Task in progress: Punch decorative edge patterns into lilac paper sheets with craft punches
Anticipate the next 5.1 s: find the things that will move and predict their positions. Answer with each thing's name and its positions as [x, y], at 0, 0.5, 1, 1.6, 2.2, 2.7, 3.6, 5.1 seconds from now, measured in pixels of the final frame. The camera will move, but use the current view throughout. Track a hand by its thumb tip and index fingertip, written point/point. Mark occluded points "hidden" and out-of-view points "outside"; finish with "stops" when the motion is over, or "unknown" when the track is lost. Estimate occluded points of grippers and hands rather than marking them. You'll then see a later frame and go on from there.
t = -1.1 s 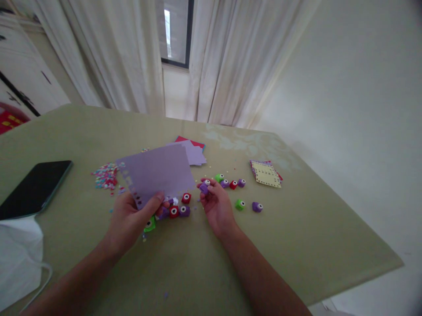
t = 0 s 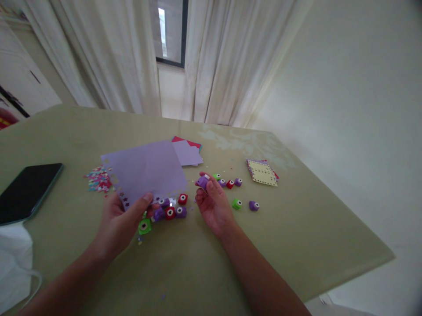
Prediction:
lilac paper sheet with punched edges: [145, 172] [149, 171] [161, 175] [175, 180] [172, 176] [160, 174] [165, 181] [170, 179]
purple craft punch: [202, 182] [206, 188] [200, 190] [194, 194] [188, 199] [188, 197] [182, 203] [180, 209]
left hand: [155, 197]/[145, 198] [151, 186]/[158, 198] unknown
right hand: [207, 181]/[203, 174] [212, 175]/[201, 186] [201, 189]/[198, 179] [197, 186]/[200, 181] [183, 200]/[180, 194] [185, 201]/[184, 195] [180, 201]/[180, 205] [176, 207]/[174, 207]

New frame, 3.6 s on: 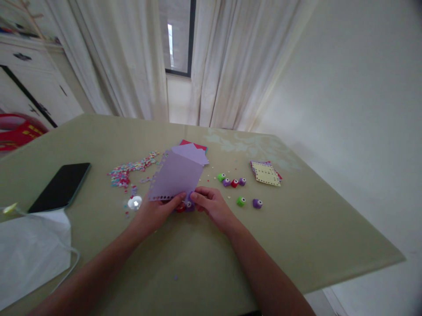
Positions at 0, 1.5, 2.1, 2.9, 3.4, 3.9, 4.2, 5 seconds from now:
lilac paper sheet with punched edges: [176, 177] [181, 176] [167, 171] [160, 168] [159, 169] [162, 168] [163, 168] [171, 172]
purple craft punch: [191, 197] [189, 201] [208, 186] [205, 189] [205, 189] [197, 193] stops
green craft punch: [221, 177] [221, 177] [221, 177] [221, 177] [221, 177] [216, 180] [207, 179] [194, 191]
left hand: [185, 192]/[183, 196] [186, 193]/[183, 202] [178, 186]/[175, 197] [176, 186]/[175, 195] [176, 187]/[173, 196] [174, 187]/[172, 201] [172, 185]/[172, 203] [178, 190]/[177, 201]
right hand: [189, 194]/[189, 200] [186, 198]/[184, 200] [200, 186]/[200, 188] [214, 181]/[211, 175] [204, 184]/[202, 182] [219, 183]/[215, 178] [203, 184]/[204, 177] [187, 195]/[191, 188]

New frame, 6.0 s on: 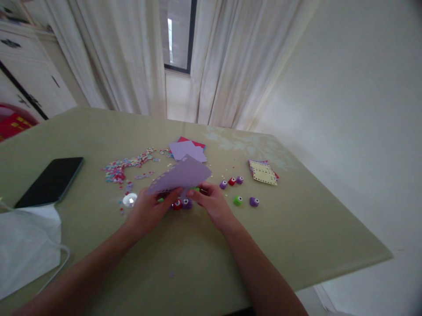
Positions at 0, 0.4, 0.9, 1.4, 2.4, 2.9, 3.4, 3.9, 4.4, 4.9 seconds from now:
lilac paper sheet with punched edges: [180, 176] [179, 170] [180, 170] [180, 170] [167, 164] [169, 164] [173, 168] [175, 169] [179, 177] [179, 178]
red craft punch: [232, 181] [232, 181] [232, 181] [232, 181] [233, 176] [233, 173] [196, 188] [195, 190] stops
left hand: [180, 190]/[178, 194] [182, 191]/[178, 203] [183, 191]/[178, 205] [182, 190]/[177, 203] [175, 186]/[174, 199] [176, 184]/[172, 199] [178, 187]/[174, 203] [178, 188]/[176, 202] [180, 192]/[178, 200] [184, 194]/[181, 204]
right hand: [187, 192]/[188, 191] [188, 190]/[189, 197] [185, 191]/[186, 196] [182, 193]/[184, 195] [220, 178]/[219, 173] [227, 174]/[227, 170] [190, 192]/[197, 188] [192, 190]/[191, 193] [187, 190]/[192, 199] [188, 189]/[193, 200]

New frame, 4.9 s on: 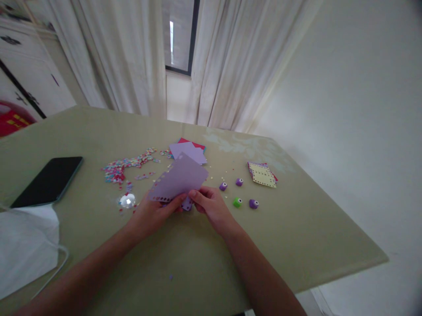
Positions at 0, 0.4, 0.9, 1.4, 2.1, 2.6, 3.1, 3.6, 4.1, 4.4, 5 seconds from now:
lilac paper sheet with punched edges: [179, 179] [180, 178] [180, 180] [172, 177] [165, 172] [165, 171] [167, 169] [167, 170] [161, 168] stops
red craft punch: [196, 193] [194, 194] [192, 196] [211, 187] [205, 203] [203, 204] [203, 204] [203, 204] hidden hidden hidden
purple craft punch: [239, 182] [239, 182] [239, 182] [239, 182] [239, 182] [238, 183] [222, 177] [197, 190] [196, 190] [198, 192] [201, 191]
left hand: [185, 195]/[181, 205] [187, 196]/[181, 207] [188, 196]/[184, 204] [182, 192]/[180, 200] [177, 189]/[175, 197] [181, 190]/[178, 203] [181, 191]/[179, 204] [179, 191]/[180, 197] [177, 190]/[177, 193] [177, 189]/[174, 192] [174, 186]/[171, 201]
right hand: [189, 191]/[194, 202] [189, 190]/[195, 204] [187, 192]/[191, 203] [208, 179]/[204, 185] [197, 200]/[204, 200] [235, 185]/[235, 182] [220, 175]/[220, 171] [194, 194]/[191, 185] [190, 199]/[189, 188] [190, 201]/[193, 188] [195, 189]/[196, 187]

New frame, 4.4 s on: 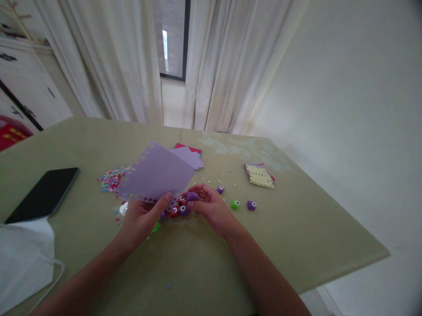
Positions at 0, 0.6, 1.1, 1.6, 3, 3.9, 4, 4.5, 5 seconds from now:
lilac paper sheet with punched edges: [156, 174] [157, 173] [157, 173] [158, 173] [171, 184] [174, 182] stops
left hand: [173, 195]/[171, 198] [170, 192]/[168, 207] [170, 192]/[167, 206] [172, 192]/[167, 208] [178, 199]/[172, 217] [181, 199]/[179, 207] stops
right hand: [186, 206]/[189, 192] [190, 194]/[192, 191] [189, 196]/[188, 186] [190, 191]/[186, 185] [186, 197]/[187, 200] [185, 196]/[188, 204] stops

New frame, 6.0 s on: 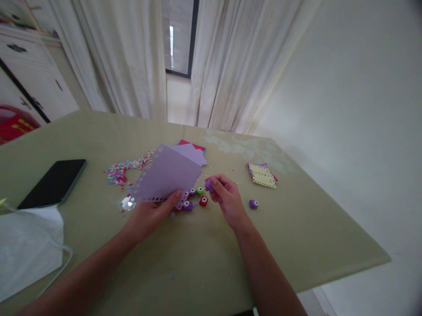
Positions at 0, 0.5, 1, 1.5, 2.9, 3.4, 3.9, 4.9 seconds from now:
lilac paper sheet with punched edges: [167, 176] [167, 176] [163, 171] [170, 174] [168, 177] [172, 182] [174, 181] hidden
purple craft punch: [210, 185] [209, 193] [208, 196] [208, 196] hidden hidden hidden hidden
green craft punch: [237, 203] [237, 203] [237, 203] [213, 182] [198, 190] [197, 195] stops
left hand: [181, 192]/[179, 195] [179, 190]/[180, 191] [176, 183]/[177, 189] [177, 186]/[175, 185] [182, 188]/[182, 195] [181, 192]/[178, 197] [180, 193]/[176, 193] unknown
right hand: [208, 180]/[206, 184] [201, 191]/[201, 193] [234, 197]/[235, 188] [211, 186]/[214, 181] [196, 190]/[197, 187] [193, 198]/[192, 196] [194, 200]/[190, 196] [194, 194]/[191, 195]

